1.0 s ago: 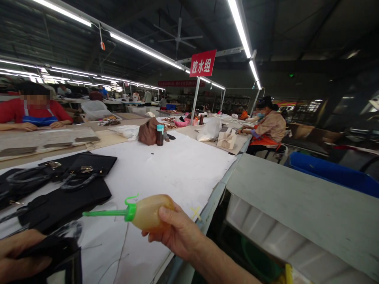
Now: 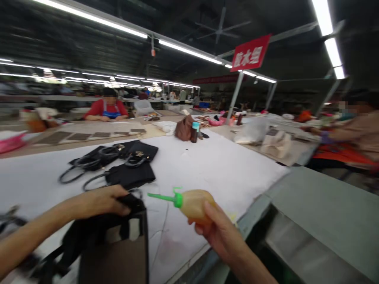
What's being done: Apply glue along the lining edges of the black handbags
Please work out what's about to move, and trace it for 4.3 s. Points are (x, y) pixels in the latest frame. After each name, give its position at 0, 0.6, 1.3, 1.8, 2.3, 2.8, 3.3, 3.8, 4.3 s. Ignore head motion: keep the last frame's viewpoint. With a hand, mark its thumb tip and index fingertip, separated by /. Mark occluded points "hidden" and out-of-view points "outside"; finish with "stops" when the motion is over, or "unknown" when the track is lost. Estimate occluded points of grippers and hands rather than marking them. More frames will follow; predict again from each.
amber glue bottle with green nozzle: (194, 205) (186, 203) (178, 203) (179, 208) (183, 205) (186, 204) (187, 222) (190, 241) (186, 219)
black handbag with tan interior: (104, 245) outside outside outside outside outside outside stops
left hand: (134, 207)/(135, 209) (127, 216)/(128, 212) (129, 217)/(131, 205) (129, 216)/(130, 211) (131, 220)/(133, 213) (130, 223)/(135, 214) (129, 225)/(135, 216) (131, 225)/(133, 216) (127, 234)/(127, 219)
right hand: (202, 202)/(193, 198) (186, 205)/(193, 183) (180, 206)/(183, 187) (182, 211)/(182, 194) (185, 208)/(188, 189) (186, 206)/(189, 190) (188, 225)/(190, 206) (190, 247)/(189, 221) (188, 224)/(190, 202)

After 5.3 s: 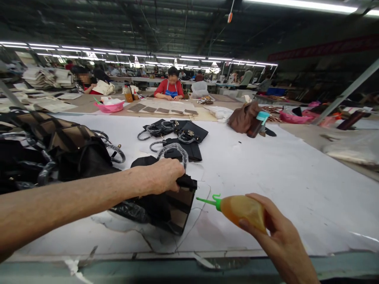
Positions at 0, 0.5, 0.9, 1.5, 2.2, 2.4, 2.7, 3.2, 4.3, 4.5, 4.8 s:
amber glue bottle with green nozzle: (240, 211) (232, 205) (225, 211) (219, 218) (216, 222) (216, 227) (216, 229) (215, 237) (213, 266) (211, 267) (212, 247)
black handbag with tan interior: (155, 199) (156, 198) (153, 202) (151, 204) (150, 223) (149, 224) (145, 232) (143, 238) (138, 245) stops
left hand: (176, 189)/(176, 181) (177, 187)/(176, 179) (176, 190)/(175, 183) (175, 191)/(175, 184) (169, 205)/(169, 199) (167, 208)/(168, 201) (165, 217)/(167, 208) (162, 223)/(166, 212) (161, 227)/(164, 216) (159, 230)/(164, 216) (157, 232)/(164, 216)
right hand: (241, 214)/(245, 198) (234, 211)/(240, 193) (225, 215)/(230, 201) (217, 221)/(220, 206) (216, 223)/(220, 212) (216, 226)/(219, 216) (218, 226)/(219, 219) (217, 233)/(217, 228) (214, 257)/(213, 253) (213, 259)/(212, 254) (212, 241)/(216, 236)

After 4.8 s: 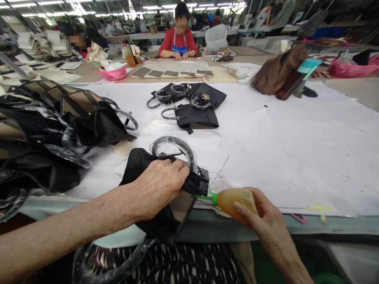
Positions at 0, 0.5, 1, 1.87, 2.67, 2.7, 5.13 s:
amber glue bottle with green nozzle: (234, 204) (238, 220) (239, 229) (238, 232) (244, 237) (243, 236) hidden
black handbag with tan interior: (162, 199) (161, 198) (161, 198) (161, 198) (162, 197) (162, 196) (181, 122)
left hand: (178, 189)/(184, 176) (180, 187)/(184, 177) (182, 187)/(184, 176) (181, 187)/(182, 175) (182, 185)/(183, 176) (182, 185)/(183, 176) (197, 160)/(205, 162)
right hand: (235, 199)/(237, 195) (239, 213)/(237, 211) (240, 221)/(236, 219) (242, 221)/(231, 218) (244, 236)/(247, 217) (244, 236)/(247, 217) unknown

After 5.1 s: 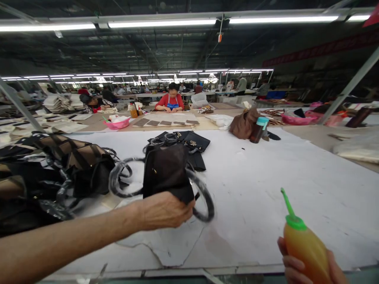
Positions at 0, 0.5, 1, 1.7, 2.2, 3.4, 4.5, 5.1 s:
amber glue bottle with green nozzle: hidden (229, 172) (188, 152) (186, 151) (176, 161) (180, 162) (194, 161) (230, 171)
black handbag with tan interior: (168, 175) (160, 212) (153, 208) (140, 200) (140, 206) (155, 209) (151, 196) (132, 216)
left hand: (180, 210)/(188, 212) (175, 264)/(183, 262) unknown

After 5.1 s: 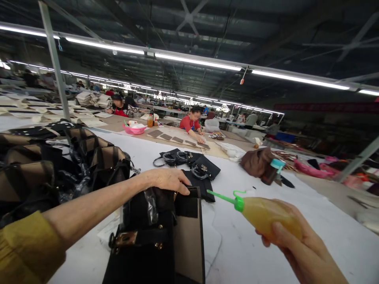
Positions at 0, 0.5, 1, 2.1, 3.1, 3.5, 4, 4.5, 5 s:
amber glue bottle with green nozzle: (268, 218) (259, 231) (249, 226) (241, 233) (239, 271) (236, 282) (235, 281) (233, 259) (221, 236)
black handbag with tan interior: (157, 239) (151, 250) (147, 253) (146, 258) (156, 259) (158, 254) (162, 241) (161, 219) (161, 223)
left hand: (188, 193)/(186, 197) (188, 207)/(188, 208) (186, 209)/(186, 210) (185, 210)/(183, 209) (187, 209)/(185, 209) (187, 207)/(184, 207) (188, 201)/(186, 200) (187, 209)/(187, 201) (187, 213)/(188, 206)
right hand: (269, 220)/(265, 202) (260, 234)/(263, 214) (250, 227)/(252, 210) (244, 236)/(246, 220) (239, 274)/(239, 256) outside/(235, 264) outside/(236, 266) (236, 255)/(235, 250) (221, 235)/(225, 228)

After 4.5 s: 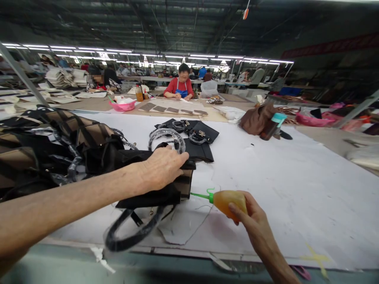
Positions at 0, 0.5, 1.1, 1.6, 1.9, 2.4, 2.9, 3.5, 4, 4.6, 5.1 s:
amber glue bottle with green nozzle: (228, 204) (218, 188) (216, 192) (216, 197) (216, 197) (218, 197) (217, 196) (218, 201) (221, 209) (225, 215) (229, 222)
black handbag with tan interior: (155, 183) (157, 186) (157, 194) (155, 199) (155, 204) (155, 204) (156, 204) (155, 205) (154, 207) (158, 204) (160, 203)
left hand: (181, 171)/(181, 164) (182, 174)/(183, 168) (181, 184)/(181, 179) (179, 191)/(179, 187) (178, 197)/(179, 193) (178, 199)/(181, 196) stops
right hand: (231, 201)/(231, 196) (218, 187)/(222, 181) (215, 192)/(220, 186) (213, 198)/(218, 191) (214, 198)/(218, 194) (217, 195)/(221, 195) (217, 195)/(221, 195) (217, 199)/(221, 198) (221, 208)/(224, 207) (226, 212)/(229, 213) (229, 216)/(230, 219)

